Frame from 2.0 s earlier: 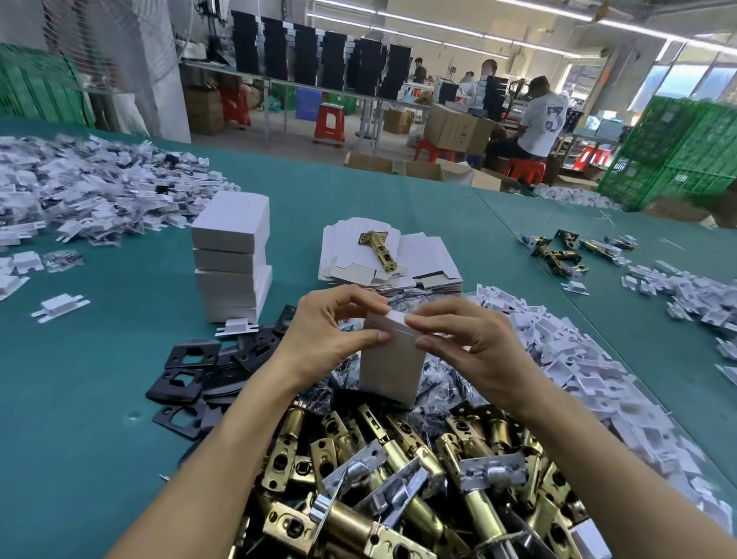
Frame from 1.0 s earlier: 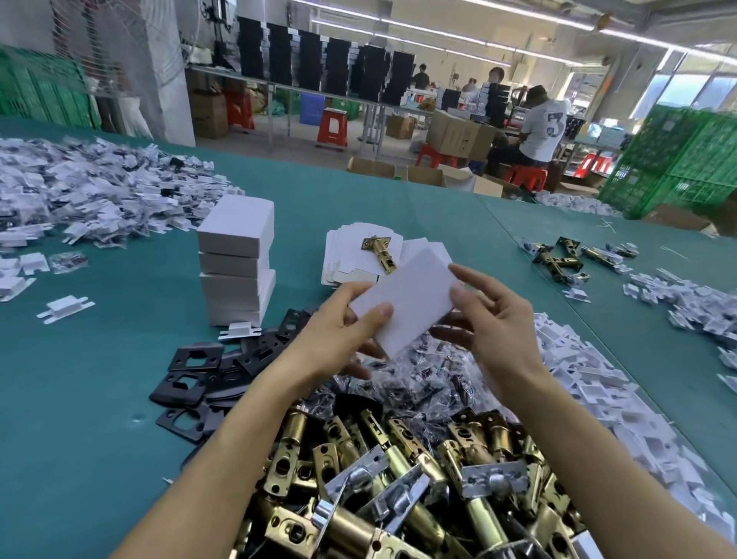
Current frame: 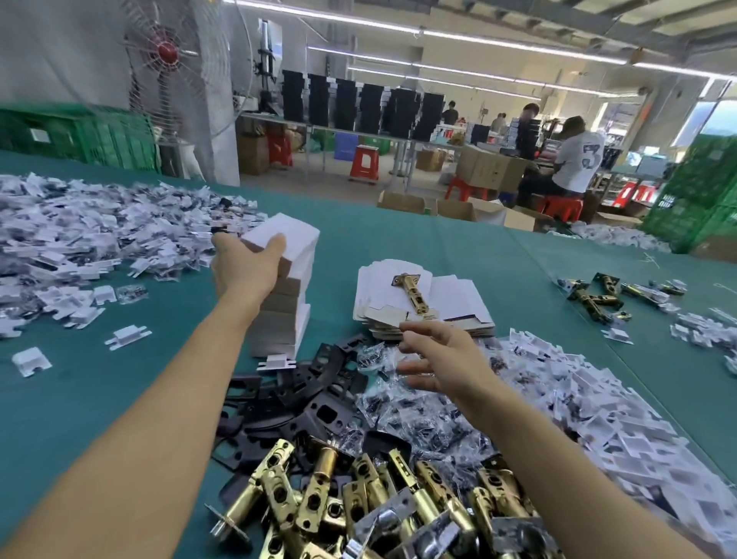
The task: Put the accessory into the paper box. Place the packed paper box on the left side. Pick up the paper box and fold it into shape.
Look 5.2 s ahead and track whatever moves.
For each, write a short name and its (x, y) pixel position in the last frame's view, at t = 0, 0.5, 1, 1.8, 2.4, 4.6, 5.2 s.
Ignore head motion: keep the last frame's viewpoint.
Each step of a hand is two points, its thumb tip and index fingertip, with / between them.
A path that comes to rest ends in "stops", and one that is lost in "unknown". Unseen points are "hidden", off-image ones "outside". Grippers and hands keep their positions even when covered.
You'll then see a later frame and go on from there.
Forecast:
white paper box: hidden hidden (381, 284) (394, 276) (396, 265) (368, 371) (359, 371)
brass lock cylinder: (412, 293) (412, 293) (409, 286) (446, 284) (403, 287) hidden hidden
left hand: (278, 232)/(244, 244) (300, 263)/(252, 234) (360, 294)/(352, 270) (365, 306)/(383, 299) (351, 287)/(360, 290) unknown
right hand: (404, 335)/(397, 328) (414, 342)/(407, 340) (409, 308)/(403, 299) (453, 297)/(441, 288) (403, 299)/(398, 296) (421, 334)/(409, 308) (433, 323)/(421, 312)

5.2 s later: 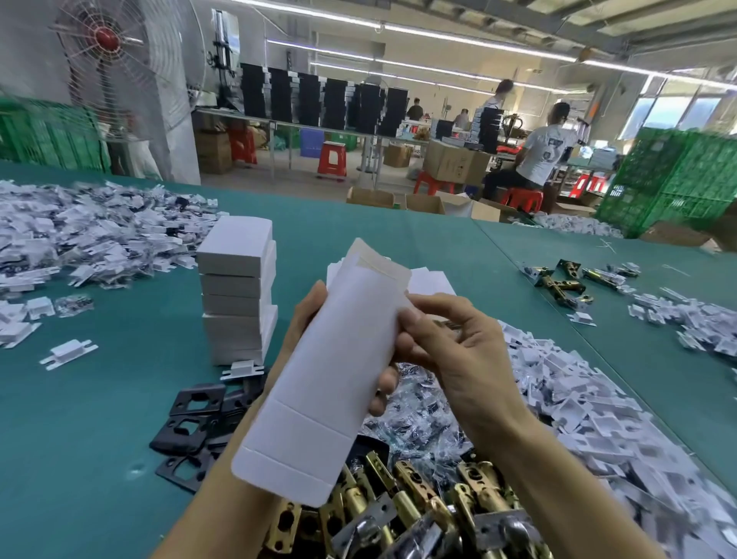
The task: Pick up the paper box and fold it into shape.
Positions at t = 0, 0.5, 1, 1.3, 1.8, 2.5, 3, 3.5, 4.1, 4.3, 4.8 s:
white paper box: (328, 375) (372, 363) (373, 366) (387, 382) (386, 362) (387, 327) (393, 339) (392, 331) (386, 332) (388, 344) (397, 299)
right hand: (405, 318)/(392, 306) (435, 303)/(413, 302) (424, 315)/(406, 313) (427, 334)/(418, 315) (415, 327)/(419, 321) (412, 313)/(403, 310) (413, 320)/(410, 310) (413, 322)/(406, 306) (409, 346)/(400, 318) (391, 353)/(385, 320) (414, 333)/(424, 274)

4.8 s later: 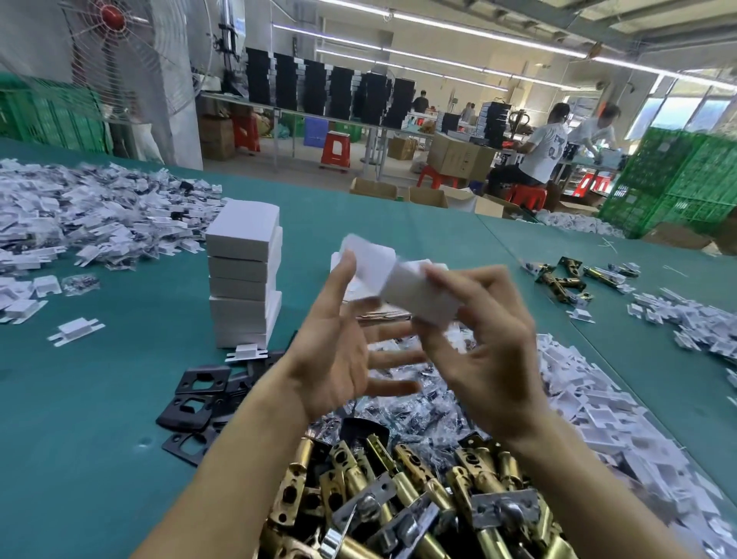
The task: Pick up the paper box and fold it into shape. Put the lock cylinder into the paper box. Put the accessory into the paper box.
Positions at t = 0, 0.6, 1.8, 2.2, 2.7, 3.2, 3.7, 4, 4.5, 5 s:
white paper box: (403, 286) (307, 273) (376, 320) (380, 324) (371, 317) (366, 298) (405, 320) (401, 312) (398, 316) (401, 326)
brass lock cylinder: (293, 482) (293, 482) (442, 240) (424, 239) hidden hidden hidden hidden hidden hidden
white plastic accessory: hidden hidden hidden hidden hidden hidden (562, 392) (559, 385) (456, 272) hidden
left hand: (359, 254)/(413, 296) (348, 292)/(309, 240) (391, 366)/(403, 328) (391, 356)/(402, 324) (386, 351)/(391, 313) (390, 321)/(387, 291) (423, 347)/(419, 325) (434, 379)/(426, 340) (429, 373)/(420, 315) (423, 376)/(418, 318)
right hand: (419, 319)/(432, 261) (324, 413)/(328, 406) (426, 255)/(487, 182) (403, 259)/(444, 198) (381, 260)/(377, 274) (585, 388)/(570, 373) (573, 398)/(566, 381) (564, 397)/(553, 374) (474, 258)/(479, 248) (425, 290)/(423, 282)

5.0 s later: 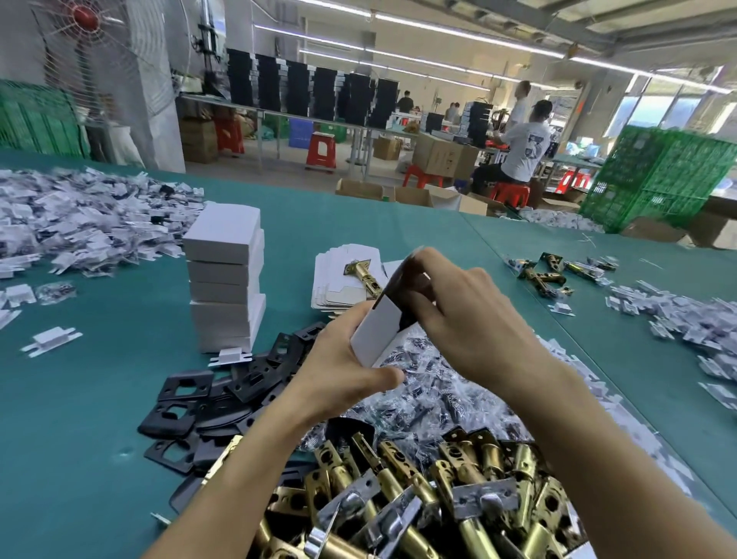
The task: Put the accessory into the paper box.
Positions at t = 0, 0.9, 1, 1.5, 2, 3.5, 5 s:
white paper box: (382, 325) (291, 256) (281, 250) (294, 253) (305, 260) (332, 296) (371, 311)
black plastic plate: hidden hidden hidden (292, 378) (308, 369) hidden hidden
left hand: (404, 373)/(400, 316) (320, 281)/(307, 258) (310, 277)/(300, 260) (321, 284)/(308, 270) (330, 290)/(319, 271) (359, 310)/(357, 288) (387, 357)/(392, 320)
right hand: (404, 288)/(401, 281) (357, 381)/(347, 370) (333, 377)/(314, 364) (295, 422)/(303, 385) (312, 363)/(324, 360) (412, 384)/(422, 373) (375, 282)/(411, 314)

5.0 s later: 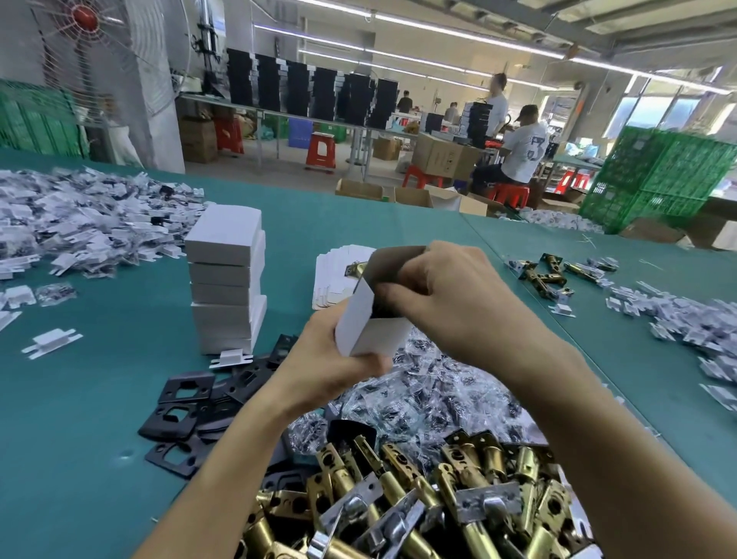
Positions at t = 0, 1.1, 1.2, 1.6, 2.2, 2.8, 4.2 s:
white paper box: (373, 313) (390, 342) (395, 344) (402, 381) (402, 392) (400, 394) (402, 399)
left hand: (390, 359)/(395, 322) (401, 337)/(414, 324) (411, 344)/(417, 325) (400, 351)/(389, 312) (406, 388)/(406, 366) (403, 354)/(390, 338) (392, 353)/(394, 346)
right hand: (378, 285)/(415, 317) (418, 325)/(402, 307) (423, 328)/(407, 318) (418, 362)/(404, 343) (431, 343)/(426, 323) (416, 355)/(412, 342) (431, 368)/(427, 355)

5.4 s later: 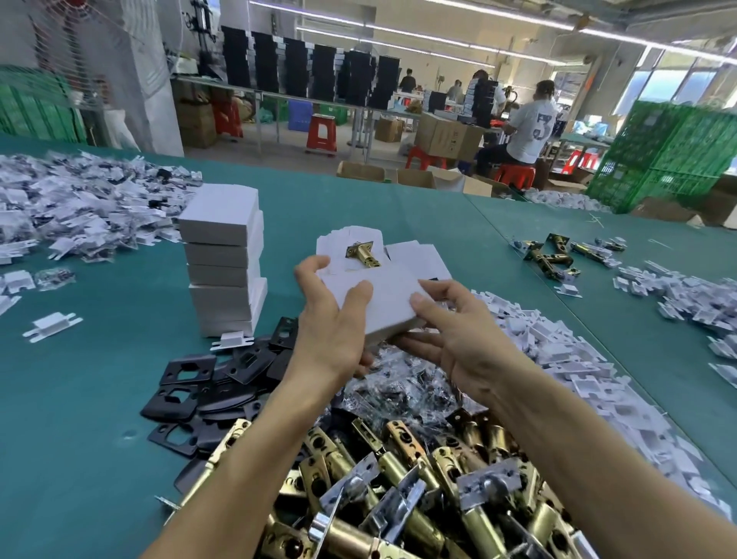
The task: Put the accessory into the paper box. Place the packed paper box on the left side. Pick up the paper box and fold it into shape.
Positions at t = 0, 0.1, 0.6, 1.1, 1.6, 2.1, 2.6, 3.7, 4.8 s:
white paper box: (379, 300) (377, 309) (231, 157) (227, 189) (224, 187) stops
flat white paper box blank: (343, 244) (343, 244) (343, 244) (343, 244) (343, 244) (343, 244) (343, 244) (352, 237) (382, 252)
brass lock cylinder: (364, 255) (364, 255) (364, 255) (364, 255) (364, 255) (363, 254) (383, 252) (402, 249) hidden
left hand: (357, 276)/(334, 262) (349, 286)/(336, 283) (215, 158)/(196, 170) (218, 174)/(179, 183) (261, 209)/(192, 182) (262, 221)/(215, 195) (338, 294)/(347, 292) (339, 254)/(341, 259) (303, 260)/(310, 278)
right hand: (409, 301)/(411, 294) (412, 300)/(411, 296) (379, 290)/(373, 269) (390, 321)/(379, 317) (382, 311)/(375, 312) (372, 275)/(362, 270) (398, 265)/(390, 251) (410, 262)/(408, 251) (442, 245)/(421, 257)

